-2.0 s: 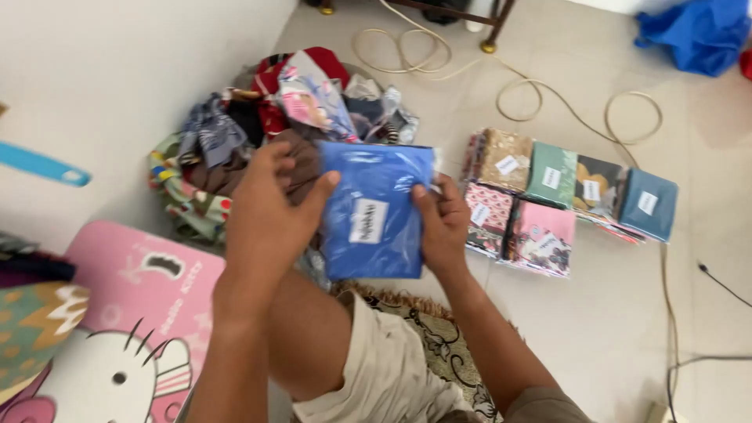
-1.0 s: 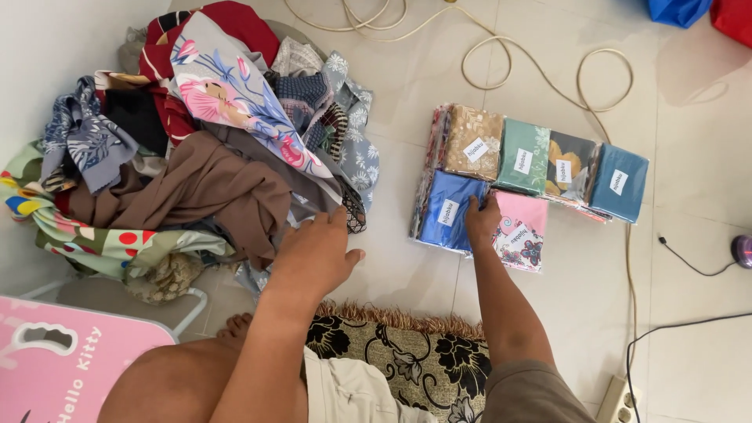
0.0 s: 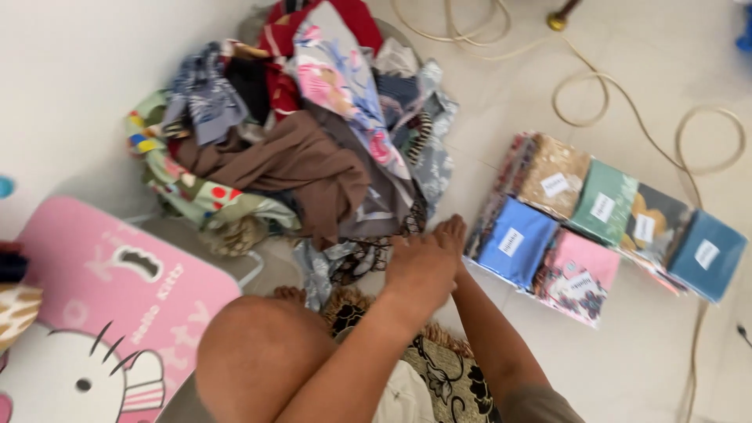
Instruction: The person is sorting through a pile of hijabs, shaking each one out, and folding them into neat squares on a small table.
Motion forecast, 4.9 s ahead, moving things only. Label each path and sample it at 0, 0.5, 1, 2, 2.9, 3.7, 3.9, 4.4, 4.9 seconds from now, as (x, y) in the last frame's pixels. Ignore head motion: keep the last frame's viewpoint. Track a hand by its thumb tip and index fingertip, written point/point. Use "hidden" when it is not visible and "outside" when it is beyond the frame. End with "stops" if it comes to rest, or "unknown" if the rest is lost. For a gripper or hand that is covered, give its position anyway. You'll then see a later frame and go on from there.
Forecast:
cream hijab: hidden hidden hidden (196, 155) outside (82, 201) (176, 188) outside outside
grey striped hijab: (374, 194) (374, 194) (374, 194) (374, 194) (374, 194) (374, 194) (374, 194) (374, 194) (342, 159)
pale blue hijab with pink flowers: (338, 88) (338, 88) (338, 88) (338, 88) (338, 88) (338, 88) (338, 88) (338, 88) (373, 133)
plain brown hijab: (300, 167) (300, 167) (300, 167) (300, 167) (300, 167) (300, 167) (284, 173) (226, 196) (246, 212)
dark red patterned hijab: (311, 35) (311, 35) (311, 35) (311, 35) (180, 85) (69, 80) stops
left hand: (452, 286)/(443, 237) (378, 313)/(380, 246) (207, 392)/(162, 366) (250, 377)/(179, 364) (237, 370)/(171, 361) (243, 372)/(173, 360) (244, 372)/(173, 360) (238, 376)/(166, 367) (245, 376)/(171, 365)
right hand: (429, 236)/(443, 223) (351, 227)/(359, 199) (303, 224)/(289, 182) (290, 137)/(297, 142) (242, 30)/(245, 46) (214, 189)/(209, 164) (229, 243)/(225, 227) (185, 107)/(188, 53) (363, 128)/(365, 130)

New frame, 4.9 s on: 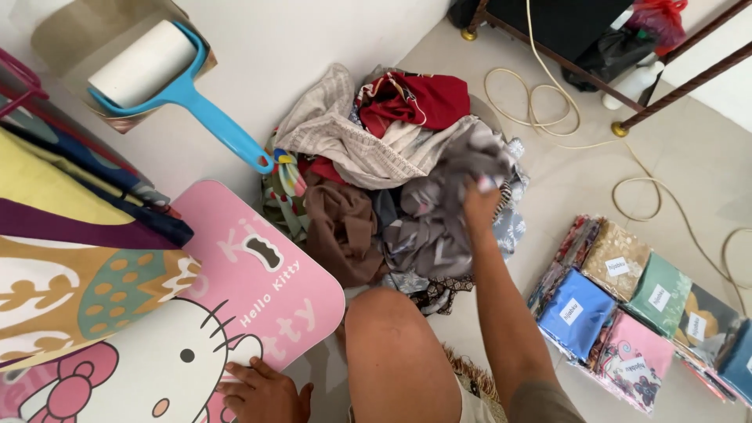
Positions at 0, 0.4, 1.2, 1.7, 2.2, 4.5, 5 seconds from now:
grey striped hijab: (447, 200) (377, 164) (325, 222) stops
pale blue hijab with pink flowers: (484, 183) (313, 164) (356, 200) (356, 200) (356, 200) hidden hidden
blue and pink checked hijab: (490, 165) (490, 165) (433, 203) (382, 156) (383, 165) hidden hidden
grey hijab with dark ornate border: (437, 291) (437, 291) (457, 175) (455, 186) (441, 181) (368, 127) (368, 129)
right hand: (467, 177)/(469, 180) (306, 180)/(316, 176) (434, 185)/(436, 174) (413, 113)/(420, 87) (402, 239)/(434, 219) (365, 154)/(367, 146) (450, 220)/(451, 216)

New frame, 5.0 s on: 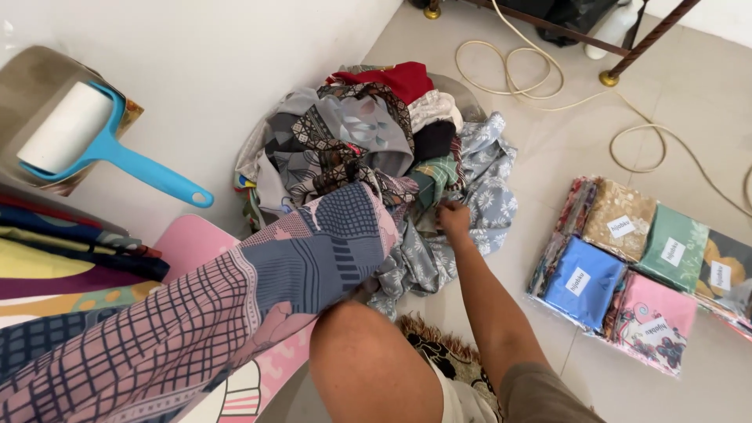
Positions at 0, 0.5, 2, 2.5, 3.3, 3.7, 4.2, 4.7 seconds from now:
green and brown patterned hijab: (425, 186) (411, 152) outside outside outside outside outside outside
blue and pink checked hijab: hidden (219, 241) (226, 260) (270, 263) outside stops
right hand: (438, 206)/(439, 202) (437, 169)/(433, 168) (347, 373)/(336, 350) (228, 328)/(212, 330) (163, 379)/(155, 343) outside outside outside

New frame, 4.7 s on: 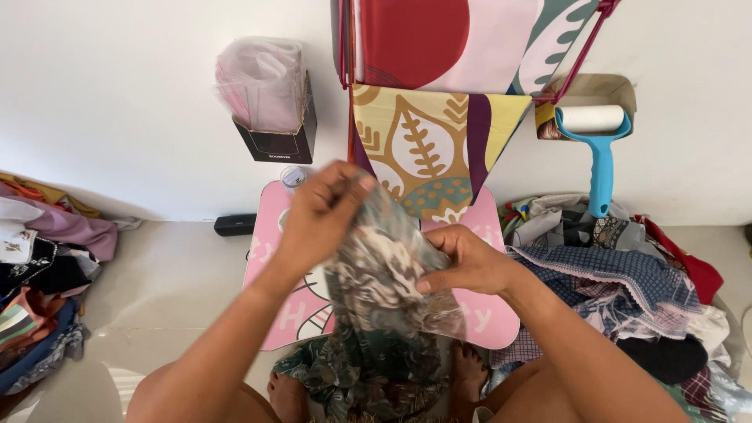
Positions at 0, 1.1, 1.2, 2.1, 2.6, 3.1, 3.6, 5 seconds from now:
green and brown patterned hijab: (378, 305) (359, 280) (365, 281) (371, 299) (370, 332) (396, 304) (438, 265) (394, 298)
left hand: (369, 182)/(371, 187) (236, 195)/(232, 190) (250, 223)/(241, 211) (286, 236)/(305, 214) (370, 267)/(388, 250) (361, 284)/(350, 286) (344, 230)/(360, 240) (339, 247)/(341, 250)
right hand: (413, 289)/(414, 274) (510, 203)/(519, 205) (517, 198)/(519, 198) (509, 213)/(495, 196) (397, 298)/(384, 301) (479, 222)/(469, 215) (605, 181)/(598, 172) (490, 208)/(480, 204)

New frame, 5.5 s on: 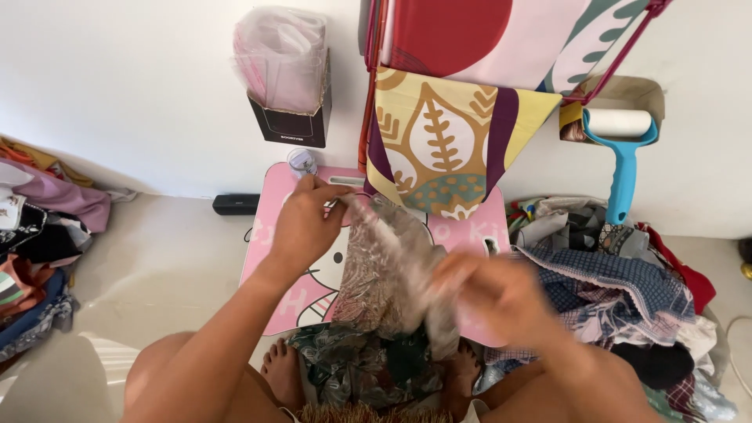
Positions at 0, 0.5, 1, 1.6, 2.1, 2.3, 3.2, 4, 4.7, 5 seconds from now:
green and brown patterned hijab: (388, 300) (379, 313) (384, 325) (388, 322) (415, 293) (421, 279) (386, 275) (387, 283) (381, 314) (380, 307)
left hand: (340, 206)/(352, 193) (386, 224)/(400, 210) (406, 247)/(422, 227) (402, 262)/(414, 254) (319, 243)/(327, 229) (279, 228)/(280, 222) (220, 197)/(231, 189) (264, 201)/(267, 169) (417, 235)/(421, 223) (380, 196)/(382, 188)
right hand: (445, 291)/(434, 289) (418, 291)/(399, 284) (419, 266)/(413, 260) (431, 254)/(429, 245) (544, 227)/(552, 211) (607, 206)/(621, 188) (561, 213)/(569, 199) (504, 214)/(512, 204) (418, 258)/(425, 245) (391, 299)/(395, 289)

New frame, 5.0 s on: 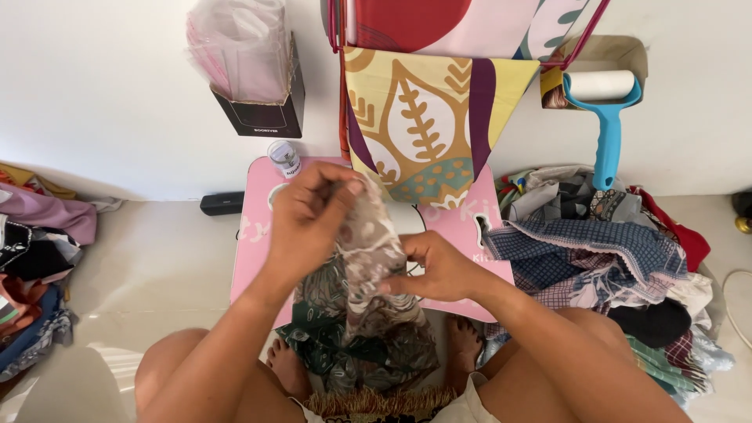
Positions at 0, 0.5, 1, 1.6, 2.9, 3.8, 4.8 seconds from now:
green and brown patterned hijab: (367, 300) (331, 288) (308, 282) (344, 304) (354, 271) (366, 277) (372, 284)
left hand: (356, 187)/(357, 178) (238, 153)/(243, 150) (233, 144)/(236, 148) (328, 202)/(331, 195) (293, 192)/(305, 183) (192, 184)/(200, 184) (223, 251)/(199, 260)
right hand: (380, 289)/(382, 279) (386, 313)/(390, 312) (366, 398)/(367, 396) (387, 266)/(374, 256) (406, 316)/(413, 306) (497, 241)/(493, 234) (546, 258)/(562, 254)

